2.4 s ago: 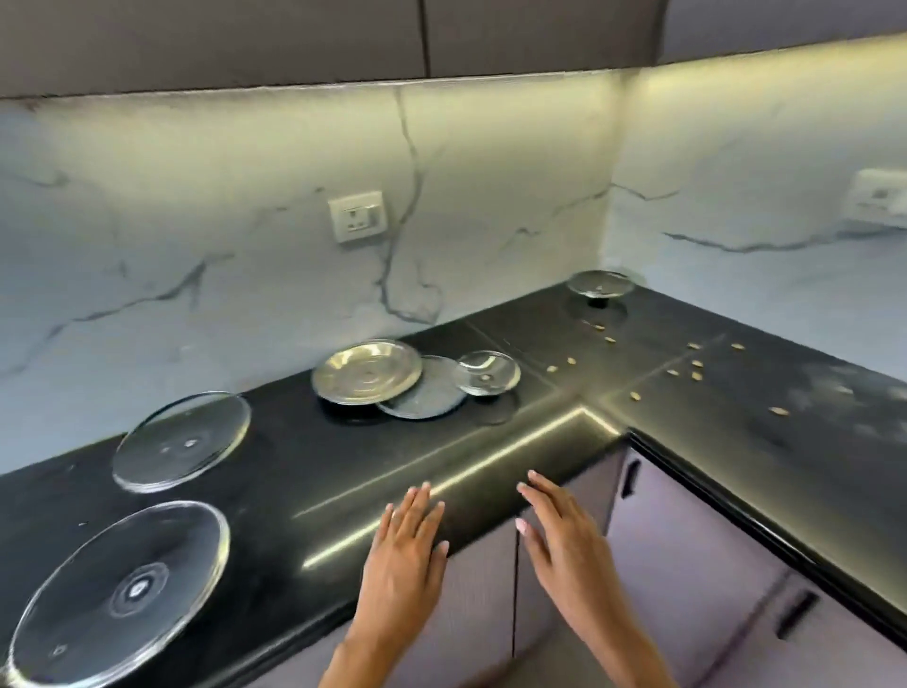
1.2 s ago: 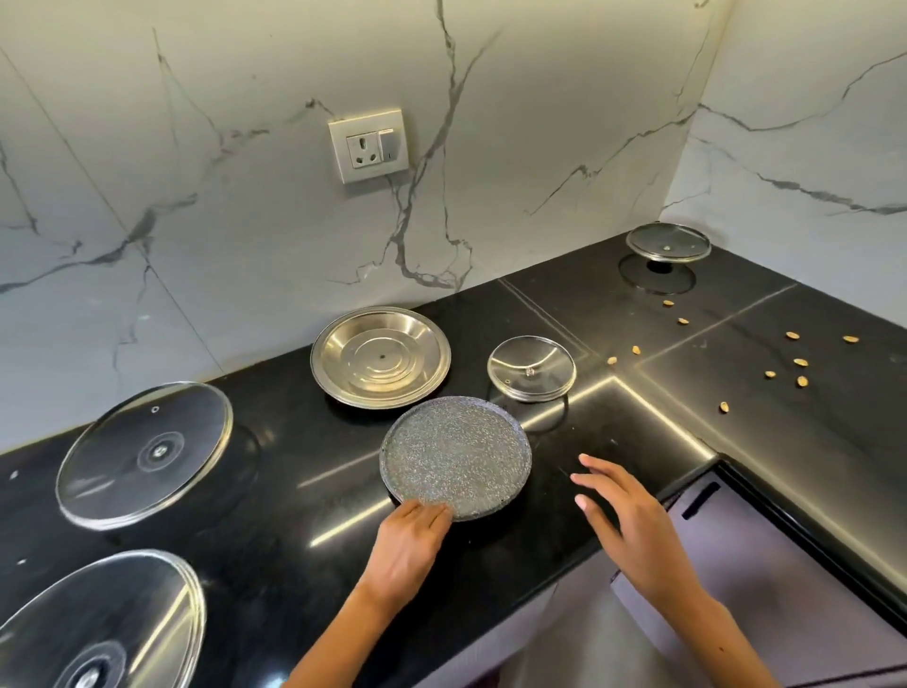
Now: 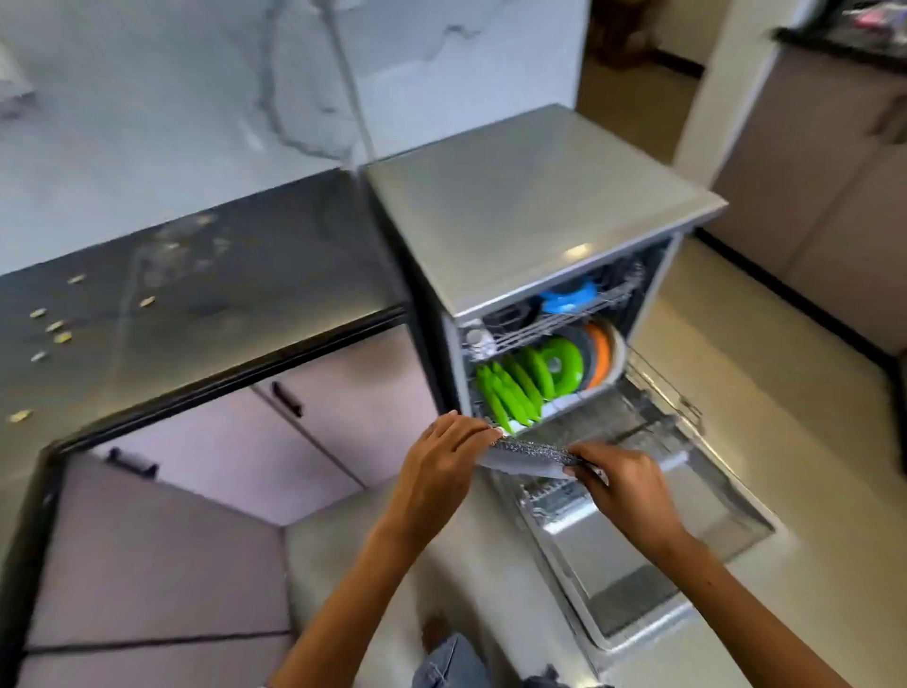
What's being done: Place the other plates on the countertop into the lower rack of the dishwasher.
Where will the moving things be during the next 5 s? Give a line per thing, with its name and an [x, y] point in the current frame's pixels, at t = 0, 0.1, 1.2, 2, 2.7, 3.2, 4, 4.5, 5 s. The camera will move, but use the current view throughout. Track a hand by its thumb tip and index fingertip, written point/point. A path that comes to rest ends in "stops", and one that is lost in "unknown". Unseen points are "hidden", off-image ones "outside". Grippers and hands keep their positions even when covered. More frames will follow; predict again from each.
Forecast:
grey speckled plate: [531, 457] [597, 449] [672, 348] [647, 328] [640, 325] [639, 328] [620, 340] stops
left hand: [471, 439]/[492, 428] [526, 433]/[548, 419] [635, 359]/[639, 345] [616, 354]/[623, 338] [590, 367]/[607, 349] [587, 367]/[604, 351] [586, 368]/[604, 351] [607, 360]/[628, 339] [601, 377]/[608, 368]
right hand: [569, 470]/[565, 460] [631, 482]/[631, 469] [674, 375]/[676, 381] [651, 337]/[654, 343] [647, 331]/[650, 337] [648, 334]/[651, 340] [630, 344]/[631, 341] [637, 351]/[637, 337] [638, 395]/[636, 387]

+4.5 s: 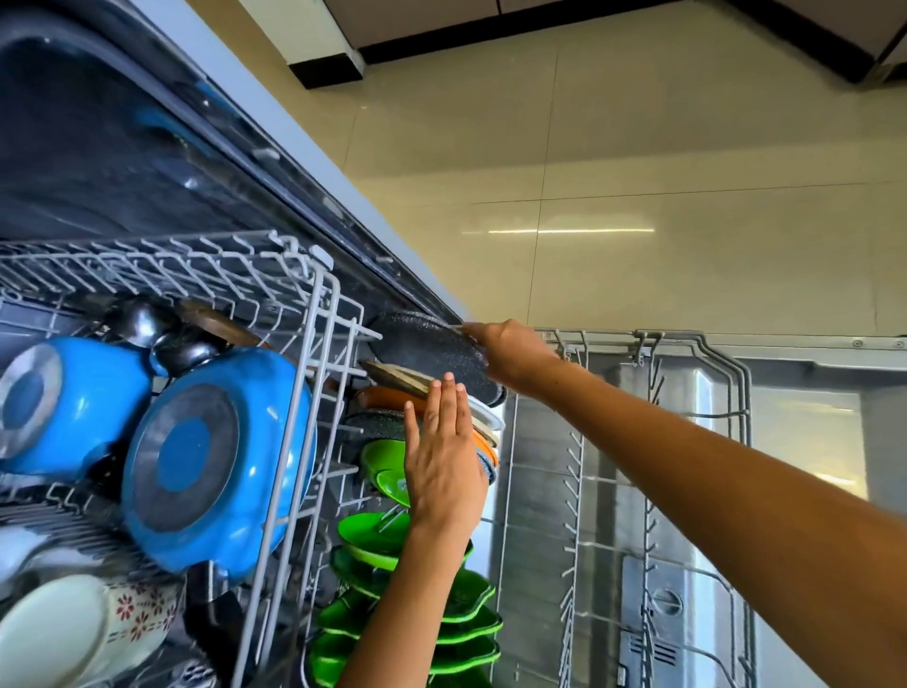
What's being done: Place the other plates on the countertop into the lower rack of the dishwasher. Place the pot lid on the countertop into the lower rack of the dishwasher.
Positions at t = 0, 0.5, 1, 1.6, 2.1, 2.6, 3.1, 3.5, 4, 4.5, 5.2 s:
left hand: [472, 435]/[456, 365] [508, 525]/[494, 477] unknown
right hand: [490, 346]/[462, 318] [612, 496]/[587, 474] unknown

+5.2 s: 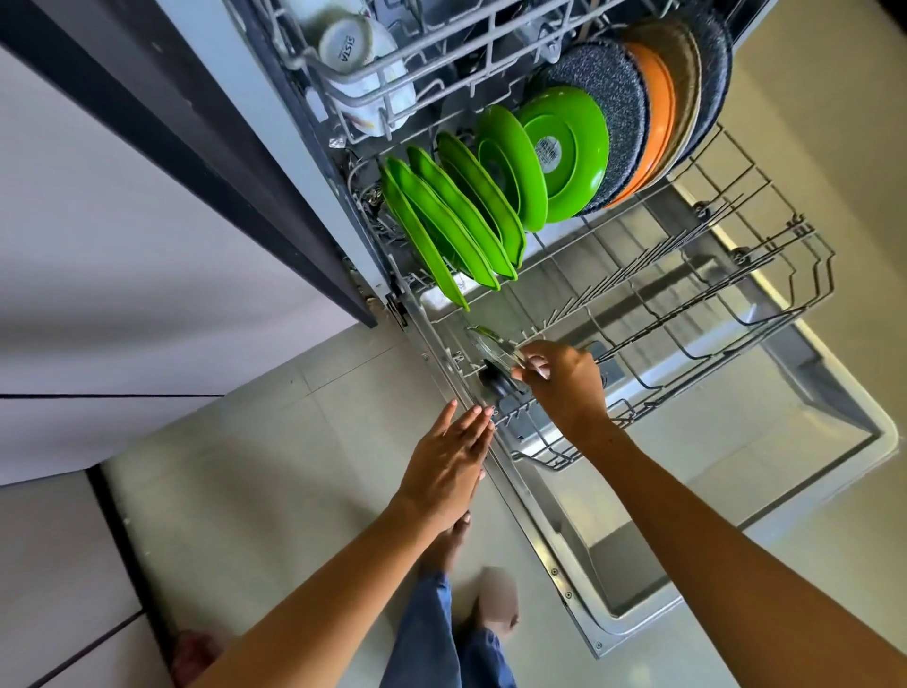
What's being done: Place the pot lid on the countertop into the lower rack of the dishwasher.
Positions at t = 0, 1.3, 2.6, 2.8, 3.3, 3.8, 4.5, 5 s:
right hand: [524, 368]/[521, 346] [517, 400]/[524, 375] unknown

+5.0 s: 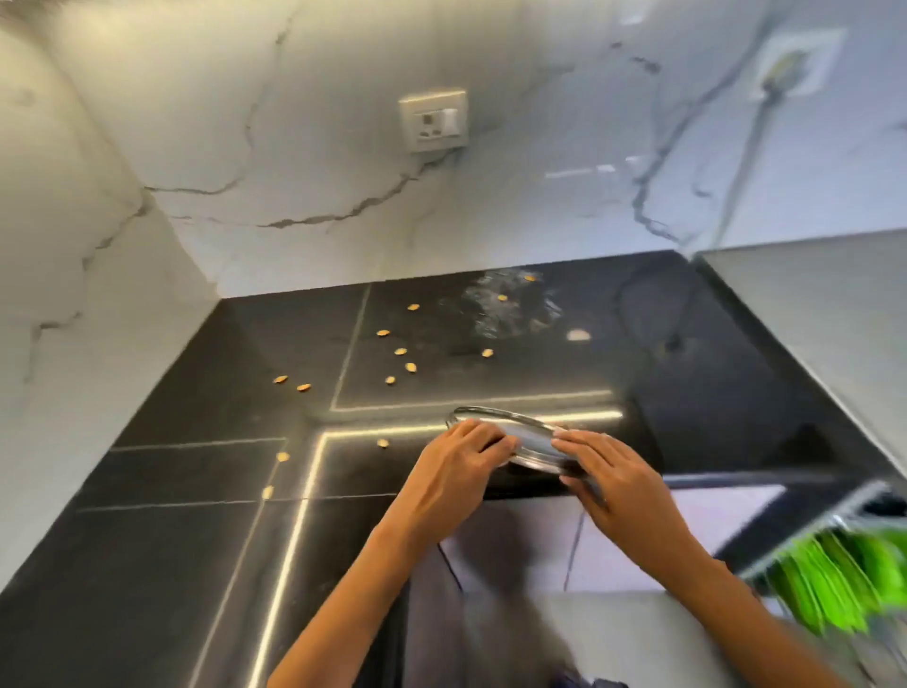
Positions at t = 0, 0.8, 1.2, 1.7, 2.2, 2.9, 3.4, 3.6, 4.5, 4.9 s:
small glass lid with black knob: [517, 438] outside outside outside outside outside outside stops
left hand: [491, 454]/[514, 445] outside outside outside outside outside outside outside/[876, 676] unknown
right hand: [561, 474]/[556, 440] outside outside outside outside outside outside outside unknown

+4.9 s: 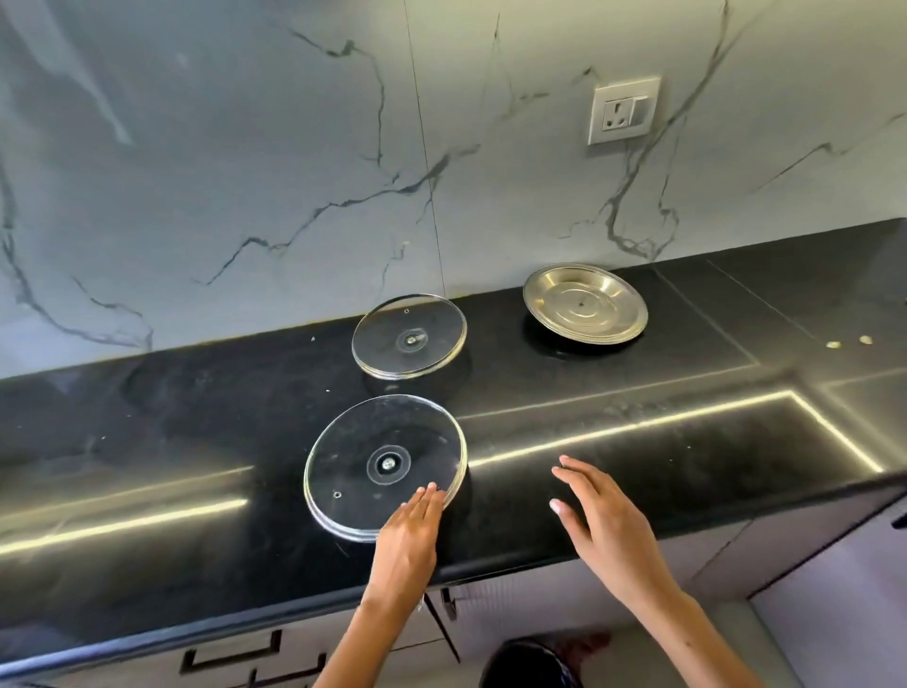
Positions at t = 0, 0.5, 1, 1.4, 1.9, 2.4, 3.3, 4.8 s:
large glass lid with black knob: [385, 465] [418, 484] outside hidden hidden hidden outside outside
left hand: [421, 549]/[435, 506] [418, 532]/[438, 509] outside unknown
right hand: [556, 512]/[557, 478] [667, 603]/[666, 567] outside unknown

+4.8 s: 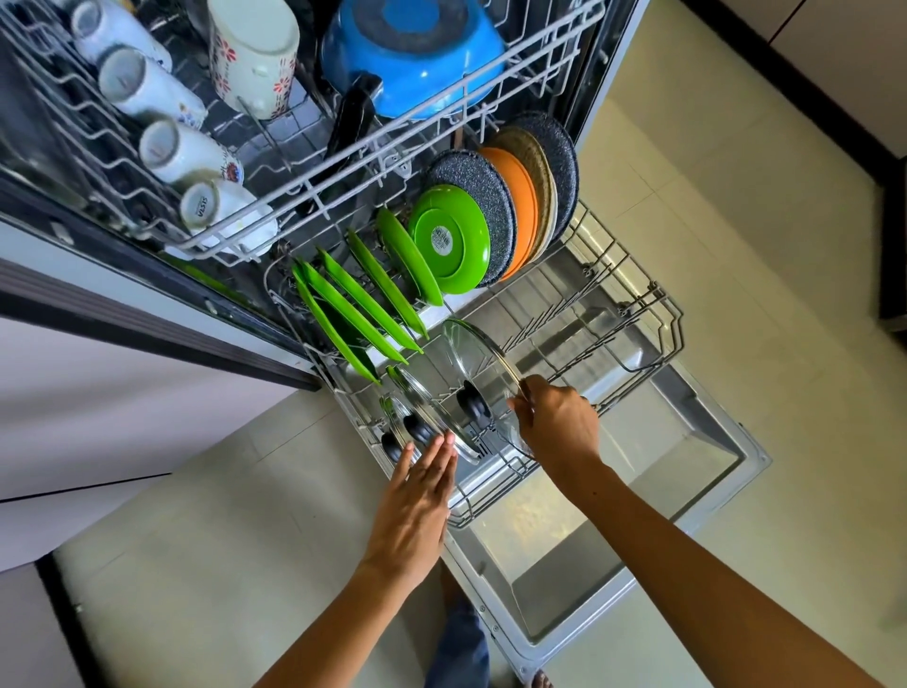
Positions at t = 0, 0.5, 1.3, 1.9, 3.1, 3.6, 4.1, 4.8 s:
large glass lid with black knob: [486, 386] [494, 388] [505, 388] stops
medium glass lid with black knob: hidden hidden hidden hidden hidden hidden outside [585, 337]
right hand: [513, 390]/[522, 392] [531, 415]/[544, 386] unknown

